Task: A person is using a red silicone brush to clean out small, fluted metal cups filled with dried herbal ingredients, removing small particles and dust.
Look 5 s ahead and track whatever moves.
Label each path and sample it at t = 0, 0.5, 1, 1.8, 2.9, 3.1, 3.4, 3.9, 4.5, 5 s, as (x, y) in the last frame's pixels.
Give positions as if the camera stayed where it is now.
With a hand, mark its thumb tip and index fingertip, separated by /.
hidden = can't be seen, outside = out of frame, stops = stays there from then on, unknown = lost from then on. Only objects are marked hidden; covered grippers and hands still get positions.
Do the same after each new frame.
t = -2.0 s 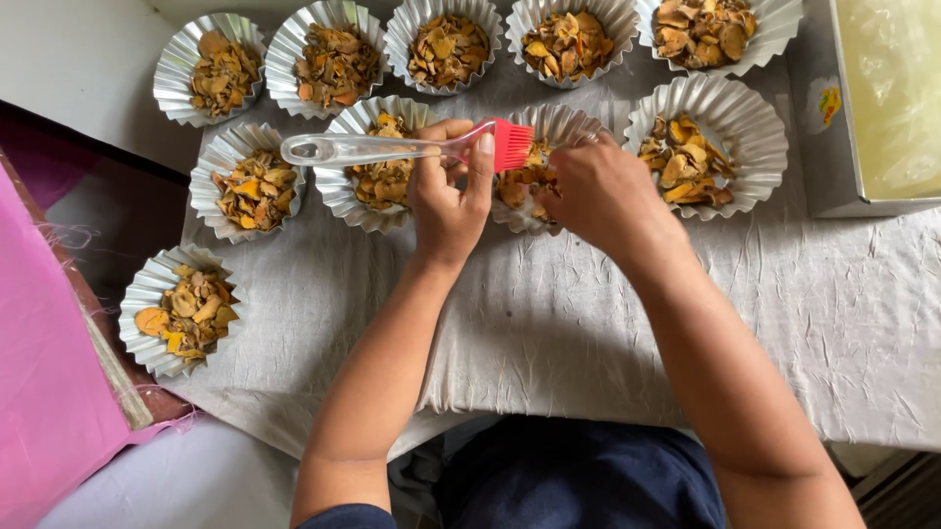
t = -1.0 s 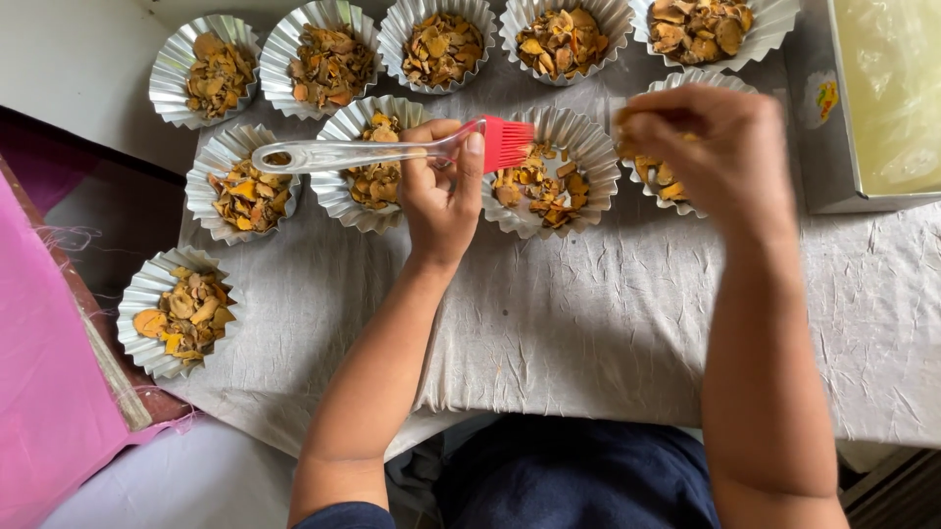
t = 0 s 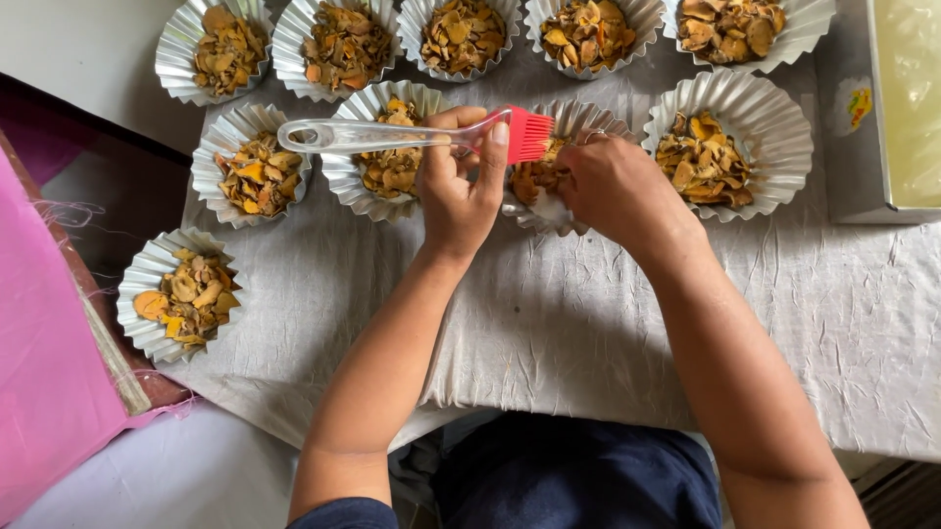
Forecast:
red silicone brush with clear handle: (418, 137) (435, 142) (426, 137) (419, 136) (428, 143) (427, 142) (429, 142) (444, 142) (441, 140) (443, 128)
left hand: (502, 131)/(484, 116) (517, 143)/(503, 128) (509, 140)/(492, 124) (499, 130)/(479, 116) (510, 142)/(494, 122) (509, 135)/(490, 119) (513, 134)/(495, 118) (528, 142)/(512, 127) (518, 144)/(502, 126) (517, 133)/(499, 120)
right hand: (563, 188)/(569, 189) (575, 148)/(579, 135) (721, 144)/(717, 131) (565, 176)/(564, 170) (687, 133)/(701, 116) (580, 167)/(585, 145) (560, 190)/(566, 186) (580, 146)/(581, 134) (694, 131)/(708, 113) (564, 187)/(580, 188)

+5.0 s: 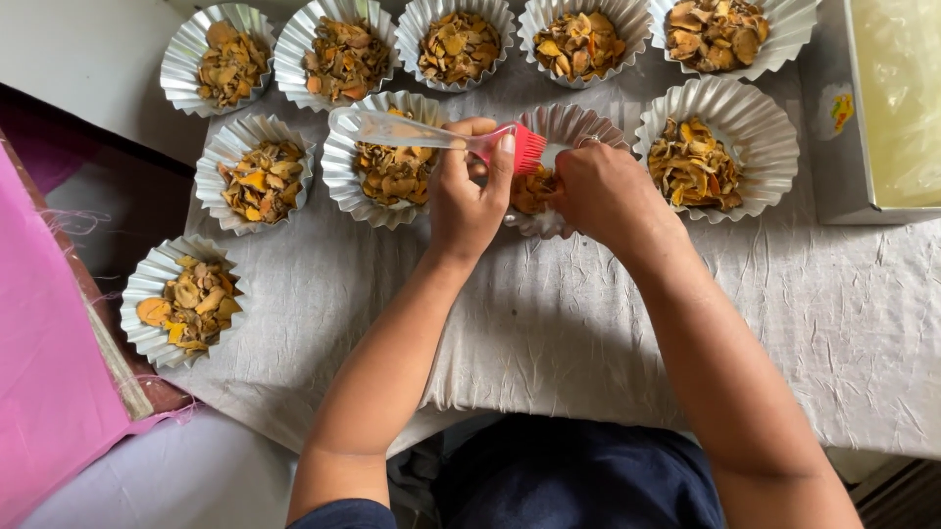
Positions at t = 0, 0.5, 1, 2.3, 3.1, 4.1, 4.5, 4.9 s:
red silicone brush with clear handle: (435, 138) (425, 152) (426, 147) (417, 149) (421, 142) (408, 151) (418, 152) (425, 148)
right hand: (556, 194)/(572, 194) (563, 156)/(558, 150) (679, 136)/(676, 124) (576, 174)/(565, 164) (684, 142)/(678, 114) (562, 178)/(560, 168) (673, 149)/(671, 130) (598, 185)/(595, 155)

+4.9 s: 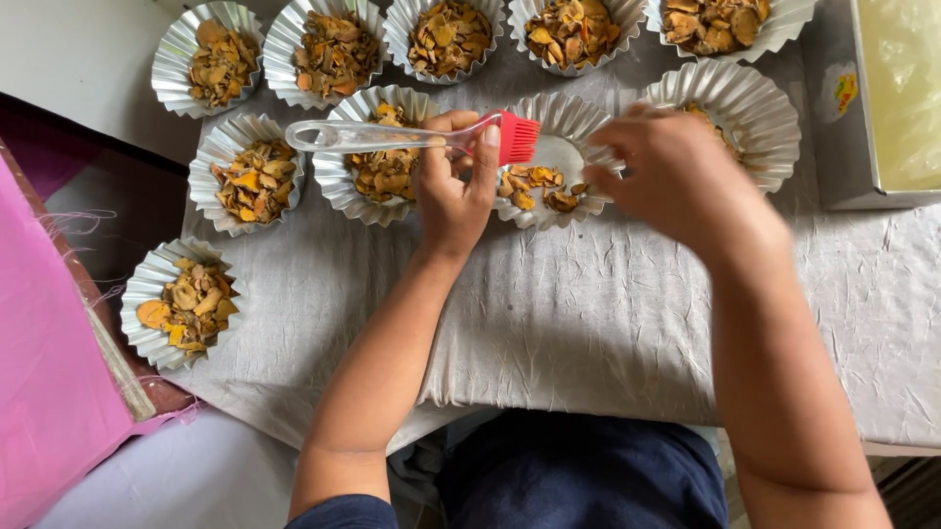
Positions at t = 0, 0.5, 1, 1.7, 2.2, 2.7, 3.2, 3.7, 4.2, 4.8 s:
left hand: (492, 138)/(478, 122) (497, 135)/(479, 122) (492, 135)/(476, 121) (494, 140)/(478, 123) (491, 136)/(476, 121) (490, 129)/(470, 116) (476, 122)/(459, 116) (479, 125)/(462, 114) (493, 131)/(477, 115) (485, 129)/(470, 117)
right hand: (594, 172)/(592, 141) (561, 200)/(546, 178) (556, 192)/(554, 181) (654, 134)/(665, 113) (628, 151)/(629, 156) (539, 188)/(539, 175) (525, 200)/(535, 185) (569, 159)/(572, 140) (707, 123)/(716, 109) (524, 205)/(552, 195)

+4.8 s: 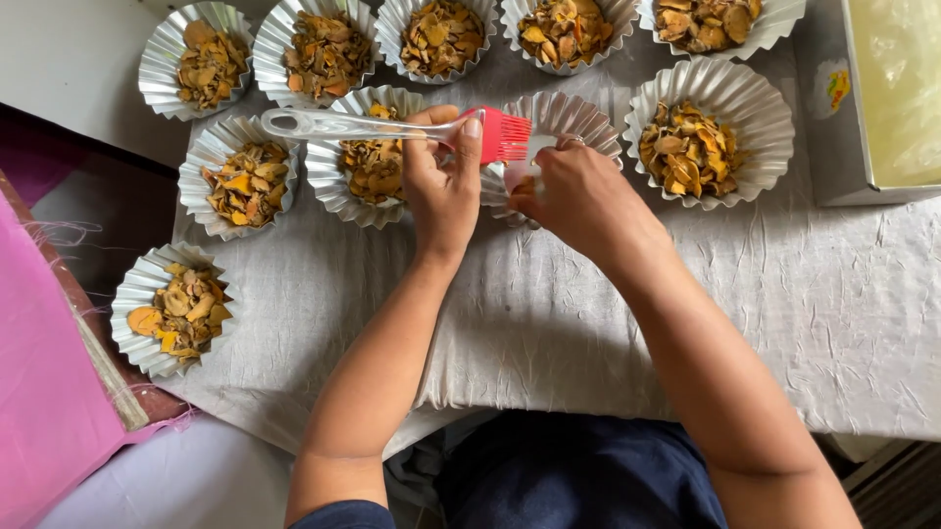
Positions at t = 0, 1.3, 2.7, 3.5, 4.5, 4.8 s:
red silicone brush with clear handle: (398, 129) (417, 135) (393, 132) (392, 135) (399, 138) (402, 137)
left hand: (472, 129)/(457, 117) (493, 137)/(478, 122) (468, 128)/(452, 117) (468, 130)/(453, 116) (478, 136)/(461, 121) (478, 137)/(463, 125)
right hand: (514, 205)/(542, 194) (697, 132)/(709, 114) (544, 180)/(537, 180) (547, 174)/(543, 176) (627, 151)/(616, 149) (555, 205)/(561, 196)

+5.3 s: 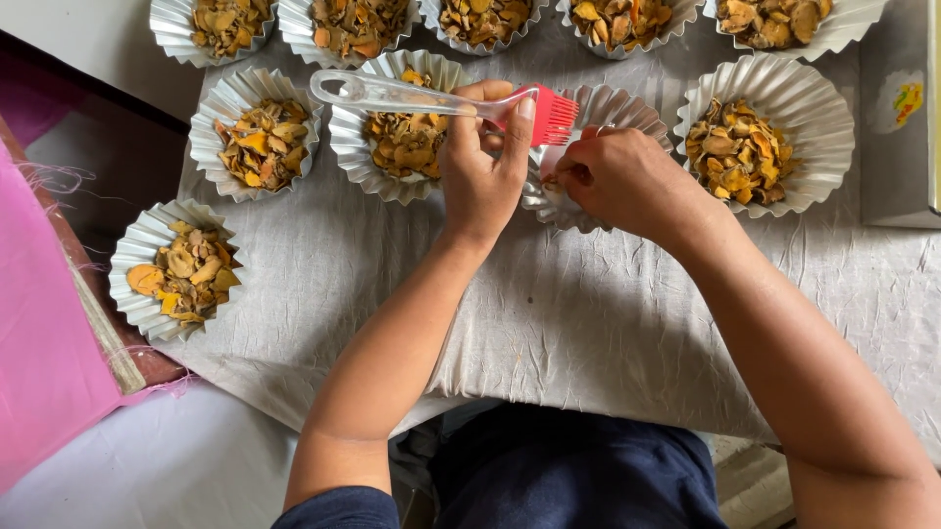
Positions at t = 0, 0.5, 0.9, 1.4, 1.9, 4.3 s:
red silicone brush with clear handle: (445, 103) (445, 101) (442, 120) (447, 111) (426, 99) (453, 138)
small fluted metal cup: (594, 157) (594, 157) (594, 157) (594, 157) (589, 161) outside
left hand: (528, 110)/(510, 93) (526, 108)/(509, 91) (530, 121)/(516, 102) (523, 108)/(507, 90) (419, 72)/(423, 29) (454, 114)/(472, 69)
right hand: (567, 174)/(566, 186) (548, 175)/(558, 189) (598, 129)/(596, 122) (776, 128)/(778, 130) (601, 250)/(596, 200) (918, 327)/outside

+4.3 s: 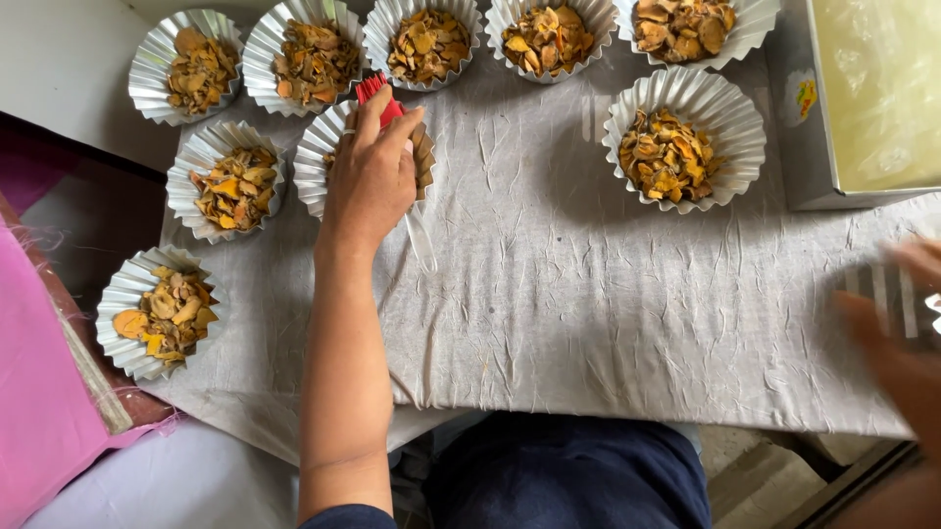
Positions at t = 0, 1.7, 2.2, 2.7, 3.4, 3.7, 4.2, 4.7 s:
large fluted metal cup of dried herbs: (684, 140) (546, 155) (537, 151) stops
clear plastic bag: hidden hidden hidden hidden (648, 243) (631, 231) (606, 251) (691, 184)
dried herb slices: (668, 156) (540, 170) (532, 167) stops
left hand: (407, 151)/(419, 109) (533, 230)/(519, 212) (531, 226)/(512, 207) (586, 230)/(578, 171) (598, 280)/(619, 221) (574, 247)/(597, 230) (567, 280)/(569, 275) (532, 188)/(531, 164)

